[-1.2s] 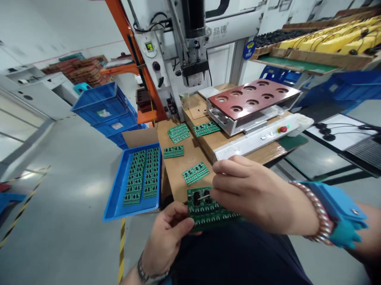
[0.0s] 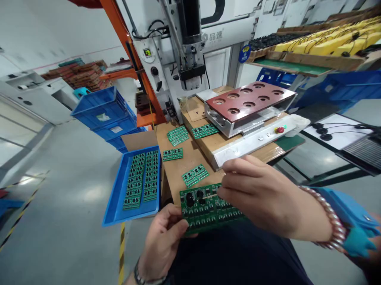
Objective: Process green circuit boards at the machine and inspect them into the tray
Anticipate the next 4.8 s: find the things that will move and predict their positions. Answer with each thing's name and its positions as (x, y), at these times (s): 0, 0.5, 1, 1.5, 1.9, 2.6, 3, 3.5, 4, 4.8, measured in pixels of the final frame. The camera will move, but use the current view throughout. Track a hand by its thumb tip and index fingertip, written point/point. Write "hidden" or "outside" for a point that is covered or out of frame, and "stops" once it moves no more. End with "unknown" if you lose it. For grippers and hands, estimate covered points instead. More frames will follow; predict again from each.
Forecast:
right hand: (227, 203)/(232, 205) (231, 196)/(224, 197) (232, 202)/(229, 205) (235, 197)/(233, 202) (231, 202)/(226, 204) (234, 200)/(233, 204) (233, 201)/(231, 206) (235, 200)/(233, 204) (231, 205)/(230, 207) (235, 204)/(232, 206)

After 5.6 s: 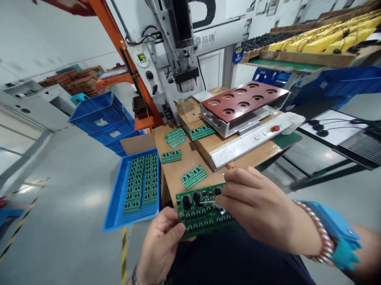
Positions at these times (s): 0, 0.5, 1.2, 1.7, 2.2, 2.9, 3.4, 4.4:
right hand: (225, 210)/(221, 208) (225, 207)/(219, 207) (229, 211)/(224, 209) (229, 208)/(224, 208) (228, 207)/(226, 210) (225, 215)/(221, 210) (228, 209)/(226, 210) (229, 206)/(230, 210)

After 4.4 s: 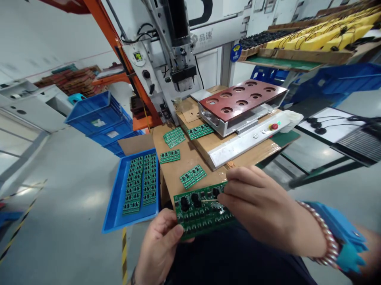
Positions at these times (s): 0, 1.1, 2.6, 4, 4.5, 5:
thin wooden stick: (210, 200) (222, 194) (228, 192) (228, 192) (226, 194) (228, 189)
left hand: (187, 225)/(182, 222) (179, 222)/(171, 226) (180, 219)/(175, 223) (176, 222)/(177, 227) (175, 223)/(176, 225) (175, 222)/(174, 224)
right hand: (227, 207)/(228, 210) (246, 198)/(235, 198) (250, 196)/(239, 196) (244, 181)/(243, 190) (244, 188)/(245, 195) (245, 186)/(253, 194)

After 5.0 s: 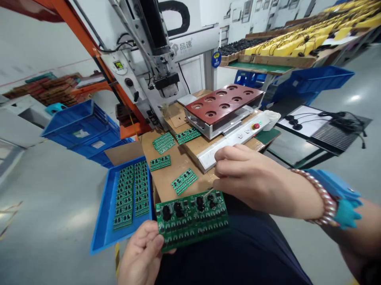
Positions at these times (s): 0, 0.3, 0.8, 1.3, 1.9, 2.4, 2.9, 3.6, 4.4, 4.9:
thin wooden stick: (208, 192) (207, 192) (205, 197) (209, 198) (210, 199) (205, 203) (208, 202) (205, 201) (208, 193) (213, 191)
right hand: (223, 188)/(232, 194) (222, 185)/(231, 194) (221, 193)/(230, 200) (223, 195)/(232, 202) (223, 195)/(232, 202) (219, 207)/(229, 209) (223, 204)/(232, 208) (219, 202)/(225, 205) (224, 189)/(233, 199) (234, 189)/(230, 198)

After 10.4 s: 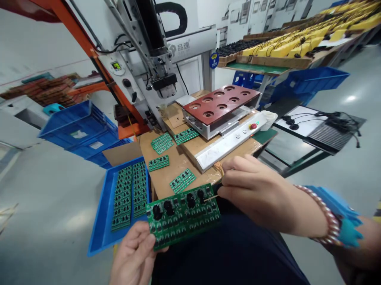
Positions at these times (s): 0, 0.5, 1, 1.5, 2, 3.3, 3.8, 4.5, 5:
green circuit board: (183, 215) (184, 216) (183, 218) (183, 218) (182, 216) (132, 228) (136, 223) (140, 217) (140, 217)
thin wooden stick: (211, 198) (211, 194) (213, 192) (213, 189) (213, 191) hidden hidden (171, 170) (203, 176)
left hand: (154, 231)/(150, 229) (154, 233)/(152, 231) (155, 232)/(154, 230) (156, 232)/(155, 232) (153, 231)/(152, 229) (111, 231)/(113, 230) unknown
right hand: (231, 194)/(228, 204) (231, 191)/(225, 199) (230, 189)/(226, 196) (230, 186)/(232, 195) (230, 188)/(231, 197) unknown

